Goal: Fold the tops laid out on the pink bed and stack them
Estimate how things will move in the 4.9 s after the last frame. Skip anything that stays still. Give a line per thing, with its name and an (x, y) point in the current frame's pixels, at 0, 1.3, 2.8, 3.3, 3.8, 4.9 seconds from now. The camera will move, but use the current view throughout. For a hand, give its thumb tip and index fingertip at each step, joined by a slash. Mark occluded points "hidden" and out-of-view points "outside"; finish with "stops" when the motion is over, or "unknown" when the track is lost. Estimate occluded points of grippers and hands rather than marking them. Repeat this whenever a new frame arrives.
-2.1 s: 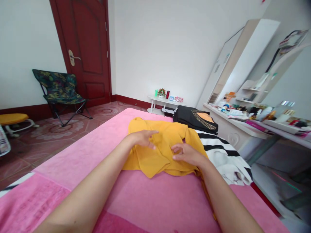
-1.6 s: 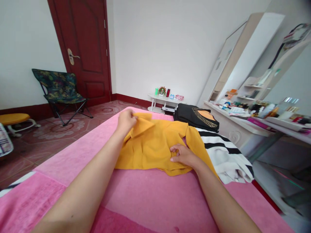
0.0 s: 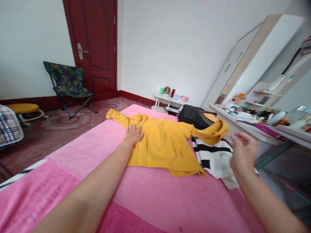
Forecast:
yellow long-sleeved top: (160, 144) (157, 142) hidden (156, 168) (153, 165) (156, 170)
left hand: (144, 131)/(141, 126) (135, 127)/(135, 121) unknown
right hand: (233, 134)/(236, 133) (177, 150)/(174, 151) unknown

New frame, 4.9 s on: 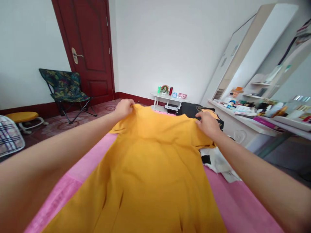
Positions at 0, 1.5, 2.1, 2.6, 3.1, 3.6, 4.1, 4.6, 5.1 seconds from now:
yellow long-sleeved top: (155, 172) (145, 175) (147, 172) (146, 171) (151, 178) (146, 177) (147, 181) (146, 181) (152, 179)
left hand: (133, 113)/(135, 110) (120, 130)/(124, 130) (128, 126)/(128, 124) (123, 119)/(116, 116) (152, 153)/(151, 150) (104, 177)/(98, 175) (104, 185)/(102, 184) (114, 183)/(107, 181) (131, 182)/(121, 180)

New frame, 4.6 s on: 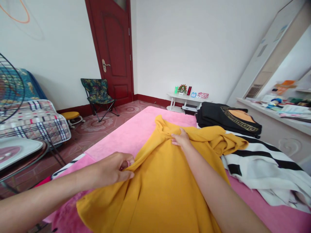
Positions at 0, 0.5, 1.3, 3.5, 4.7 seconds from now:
yellow long-sleeved top: (163, 178) (168, 178) (175, 173) (185, 179) (182, 182)
left hand: (134, 174)/(128, 172) (149, 176)/(140, 173) (180, 143)/(177, 136) (180, 150)/(174, 138) (180, 150)/(174, 137)

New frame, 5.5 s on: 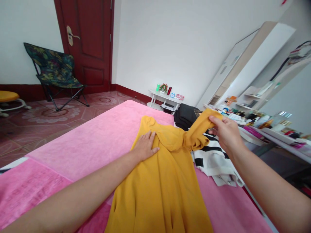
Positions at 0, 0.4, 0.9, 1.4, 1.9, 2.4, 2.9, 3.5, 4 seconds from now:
yellow long-sleeved top: (160, 178) (161, 178) (159, 182) (160, 188) (156, 182) (155, 173) (153, 175) (159, 177) (162, 181)
left hand: (159, 148)/(156, 132) (167, 150)/(168, 146) (159, 139)/(163, 140) (154, 134)/(159, 134) (138, 143)/(143, 143) (154, 130)/(153, 131) (148, 132)/(149, 132) (163, 146)/(163, 139) (166, 148)/(172, 145)
right hand: (209, 117)/(209, 117) (217, 108)/(217, 107) (197, 186)/(191, 166) (198, 167)/(188, 160) (174, 214)/(161, 204) (164, 144)/(162, 136) (163, 144)/(162, 138) (194, 138)/(199, 133) unknown

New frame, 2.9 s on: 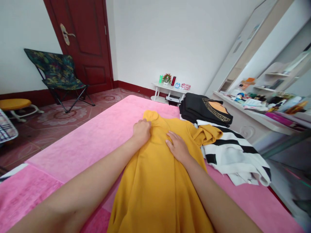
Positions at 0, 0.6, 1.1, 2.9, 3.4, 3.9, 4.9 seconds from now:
yellow long-sleeved top: (158, 175) (165, 177) (167, 184) (160, 180) (158, 167) (155, 165) (155, 196)
left hand: (149, 129)/(151, 128) (168, 143)/(167, 135) (170, 146)/(177, 142) (158, 101)/(157, 104) (132, 130)/(131, 132) (128, 127)/(127, 132) (147, 166)/(142, 163)
right hand: (168, 140)/(167, 134) (204, 132)/(210, 126) unknown

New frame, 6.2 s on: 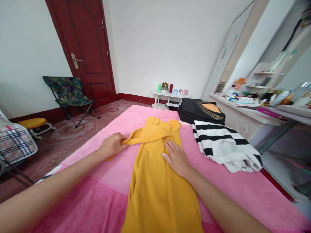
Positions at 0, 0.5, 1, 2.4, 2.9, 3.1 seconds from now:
yellow long-sleeved top: (158, 175) (159, 175) (162, 173) (161, 181) (161, 178) hidden
left hand: (127, 143)/(127, 139) (135, 125)/(129, 130) (179, 156)/(182, 156) (137, 162)/(149, 155) (145, 195)/(152, 201) unknown
right hand: (163, 153)/(165, 143) (170, 147)/(169, 142) (176, 146)/(175, 140) (198, 184)/(186, 168) (177, 197)/(171, 201) unknown

